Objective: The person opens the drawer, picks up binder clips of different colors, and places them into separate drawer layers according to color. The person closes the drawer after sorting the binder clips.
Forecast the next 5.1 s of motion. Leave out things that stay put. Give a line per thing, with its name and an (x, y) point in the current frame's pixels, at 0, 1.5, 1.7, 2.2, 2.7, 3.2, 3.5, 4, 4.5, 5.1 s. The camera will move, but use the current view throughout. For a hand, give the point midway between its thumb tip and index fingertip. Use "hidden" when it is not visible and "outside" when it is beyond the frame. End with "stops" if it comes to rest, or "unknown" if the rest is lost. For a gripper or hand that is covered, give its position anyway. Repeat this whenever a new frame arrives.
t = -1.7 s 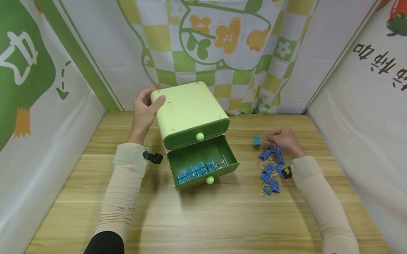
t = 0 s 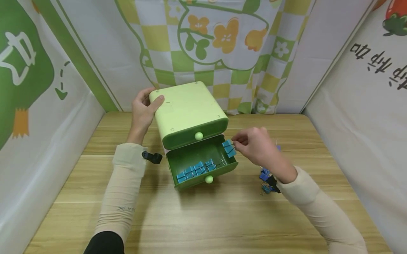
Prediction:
large teal binder clip: (229, 148) (215, 162) stops
small teal binder clip: (266, 190) (266, 190) (266, 190) (266, 190) (263, 190) (259, 191) (255, 175) (244, 155) (232, 154) (223, 161)
right hand: (227, 142) (227, 150) (235, 152) (249, 174) (260, 186) (253, 187) (250, 172) (241, 154) (229, 152) (227, 152)

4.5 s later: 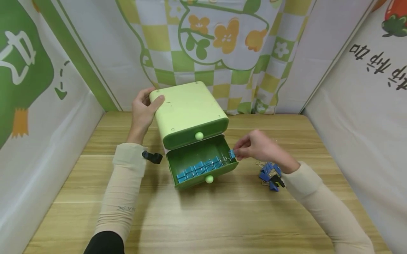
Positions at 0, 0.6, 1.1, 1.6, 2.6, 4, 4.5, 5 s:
green middle drawer with round knob: (202, 164) (202, 164) (202, 164) (202, 164) (201, 162) (196, 148) stops
small teal binder clip: (232, 154) (224, 161) (224, 161) (224, 161) (224, 161) hidden hidden hidden
right hand: (229, 152) (227, 152) (222, 169) (209, 189) (201, 180) (192, 155) (193, 163) (193, 163)

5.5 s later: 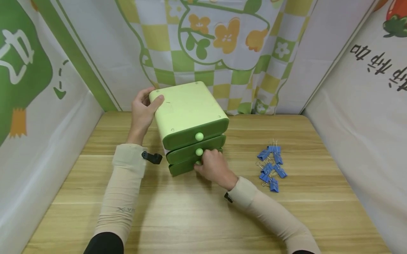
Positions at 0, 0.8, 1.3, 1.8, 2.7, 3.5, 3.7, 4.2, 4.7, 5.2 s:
green bottom drawer with round knob: (195, 164) (196, 166) (199, 172) (202, 177) stops
small blue binder clip: (265, 178) (265, 178) (265, 178) (265, 178) (265, 178) (265, 178) (265, 178) (263, 179) (257, 179) (256, 171)
right hand: (195, 165) (198, 168) (203, 180) (207, 192) (215, 200) (256, 171) (262, 168) (260, 173) (253, 173) (254, 166)

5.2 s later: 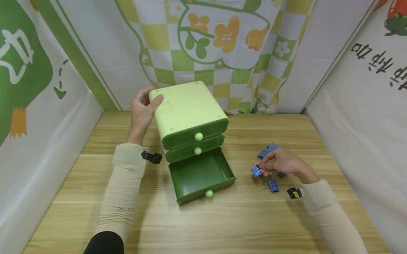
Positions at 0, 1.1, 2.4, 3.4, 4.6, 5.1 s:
small blue binder clip: (256, 171) (231, 161) (190, 188) (184, 191) stops
right hand: (254, 166) (230, 156) (188, 184) (194, 176) (259, 163) (255, 169)

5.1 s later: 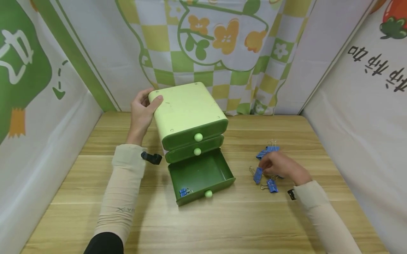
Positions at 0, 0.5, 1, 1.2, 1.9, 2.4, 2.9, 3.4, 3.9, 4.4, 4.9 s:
large blue binder clip: (258, 175) (254, 176) (246, 172) (248, 173) (237, 161) (221, 164) (209, 176) (199, 184) (192, 187) stops
right hand: (254, 169) (253, 172) (250, 170) (250, 165) (240, 153) (223, 155) (209, 167) (197, 175) (191, 179) (191, 182) (201, 173)

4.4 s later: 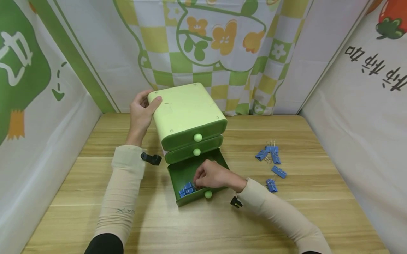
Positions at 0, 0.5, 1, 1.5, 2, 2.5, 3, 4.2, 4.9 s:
large blue binder clip: (279, 172) (279, 172) (279, 172) (279, 172) (279, 172) (273, 171) (263, 169) (230, 159) (209, 174)
right hand: (190, 182) (201, 173) (224, 166) (261, 160) (272, 169) (271, 170) (259, 164) (232, 153) (209, 167)

